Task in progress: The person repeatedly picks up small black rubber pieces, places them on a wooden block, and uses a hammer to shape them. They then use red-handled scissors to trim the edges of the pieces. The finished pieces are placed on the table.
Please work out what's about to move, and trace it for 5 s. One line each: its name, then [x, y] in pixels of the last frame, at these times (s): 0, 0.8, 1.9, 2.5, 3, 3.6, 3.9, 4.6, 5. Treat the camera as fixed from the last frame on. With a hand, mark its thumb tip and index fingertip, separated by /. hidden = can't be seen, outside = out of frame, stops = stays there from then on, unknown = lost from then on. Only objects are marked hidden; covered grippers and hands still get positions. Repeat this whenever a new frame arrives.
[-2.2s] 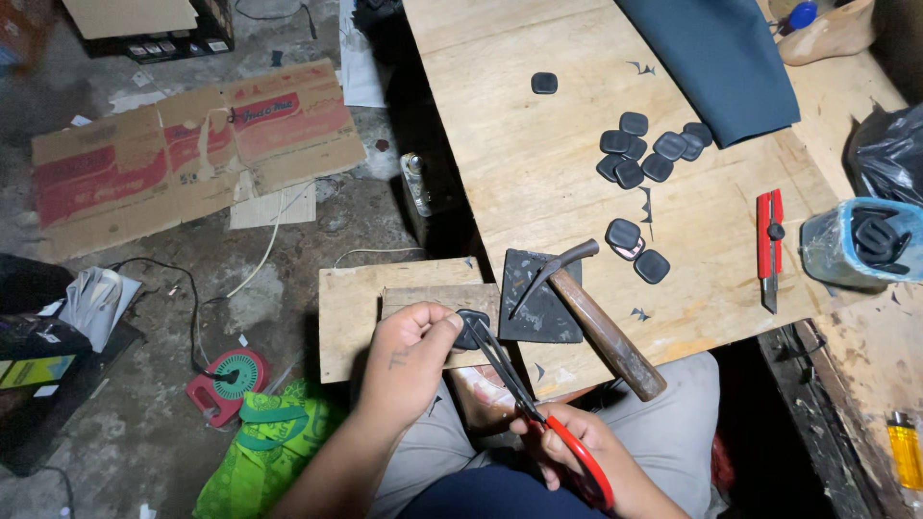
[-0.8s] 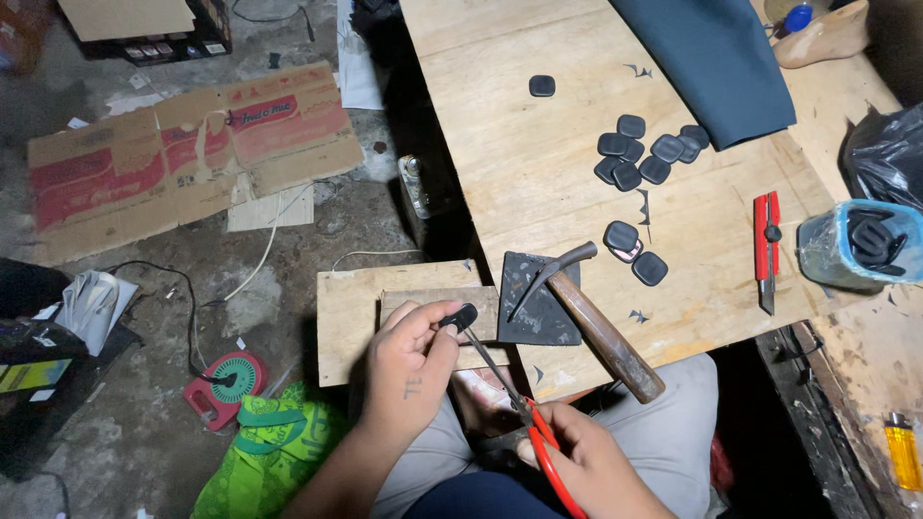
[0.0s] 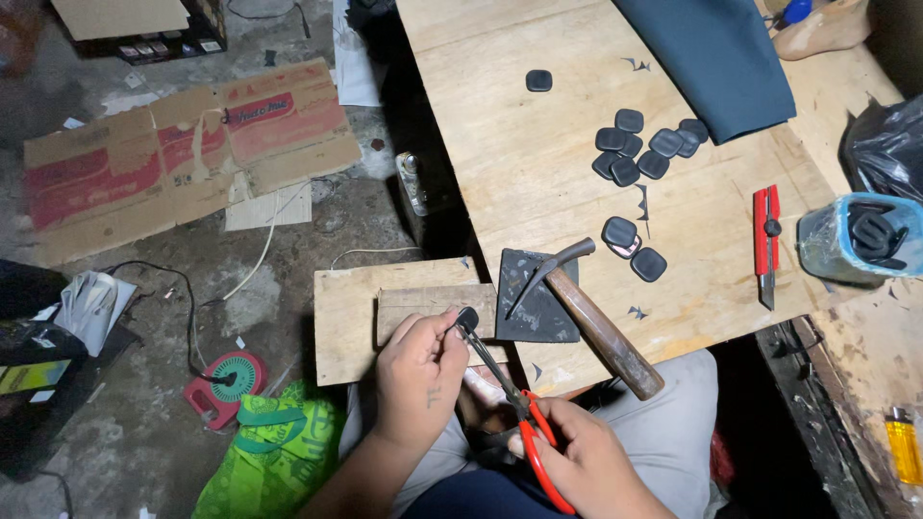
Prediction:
small black rubber piece: [466, 320] [470, 332] [456, 319] [460, 331] [458, 331] [458, 324] [462, 326] [463, 327] [445, 321]
red-handled scissors: [522, 407] [522, 412] [524, 411] [525, 409] [523, 410] [523, 405] [525, 406] [526, 407] [557, 384]
left hand: [452, 334]/[451, 316] [454, 335]/[460, 322] [450, 332]/[449, 320] [450, 333]/[456, 324] [446, 336]/[451, 327] [453, 335]/[446, 332] [454, 337]/[451, 340] [454, 339]/[448, 339] [438, 327]/[437, 321]
right hand: [521, 443]/[522, 422] [529, 441]/[525, 426] [529, 445]/[529, 419] [533, 445]/[526, 430] [536, 442]/[525, 429] [527, 441]/[531, 414] [534, 441]/[529, 412] [538, 439]/[531, 425] [563, 414]/[581, 393]

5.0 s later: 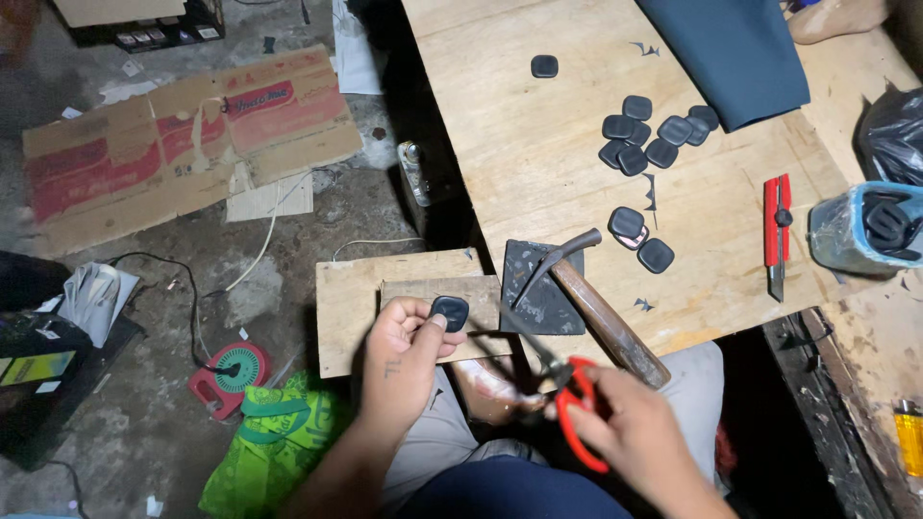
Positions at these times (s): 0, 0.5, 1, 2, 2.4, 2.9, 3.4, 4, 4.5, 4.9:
small black rubber piece: [448, 313] [459, 329] [470, 322] [499, 356] [508, 373] [510, 375] [519, 362] [504, 348] [507, 354] [514, 369]
red-handled scissors: [562, 378] [687, 243] stops
wooden-handled hammer: [596, 306] [596, 306] [592, 303] [570, 415] [584, 416] [578, 409] [602, 373] [580, 414] stops
left hand: [441, 319]/[440, 314] [455, 335]/[448, 305] [454, 330]/[455, 313] [483, 364]/[488, 356] [490, 371]/[490, 365] [489, 374]/[493, 369] [521, 392]/[513, 373] [488, 359]/[485, 349] [498, 371]/[499, 365] [496, 380]/[500, 373]
right hand: [567, 406]/[585, 386] [684, 265]/[714, 250] [579, 327]/[606, 300] [536, 425]/[521, 379] [545, 431]/[541, 390] [545, 424]/[543, 391] [548, 376]/[542, 364] [531, 419]/[540, 386] [530, 422]/[538, 392] [529, 425]/[545, 403]

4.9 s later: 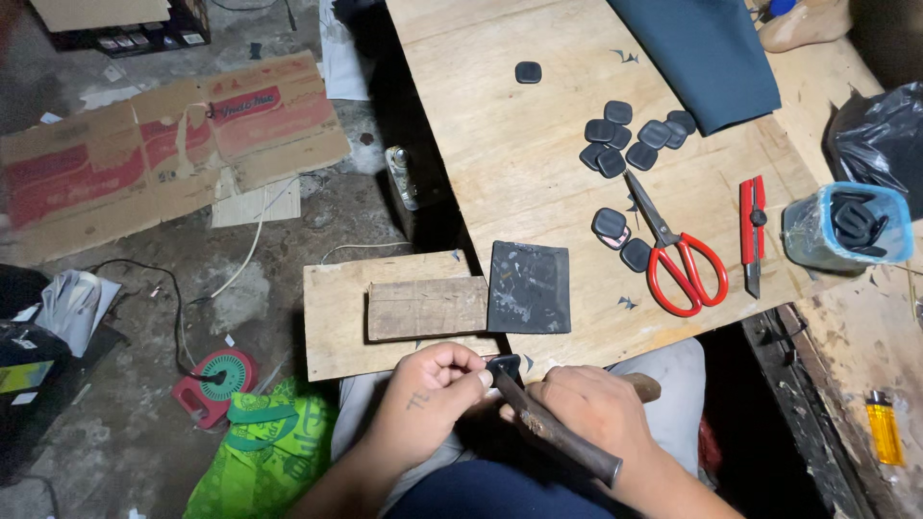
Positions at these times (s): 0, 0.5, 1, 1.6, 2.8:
small black rubber piece: [502, 369] [495, 381] [436, 304] stops
wooden-handled hammer: [571, 411] [563, 415] [554, 351] [513, 338] [499, 313]
left hand: [485, 380]/[488, 373] [481, 388]/[485, 387] [423, 330]/[428, 310] [440, 329]/[445, 303] [440, 327]/[421, 294]
right hand: [516, 423]/[533, 401] [505, 423]/[540, 417] [549, 370]/[560, 313] [506, 356]/[495, 323] [491, 333]/[485, 294]

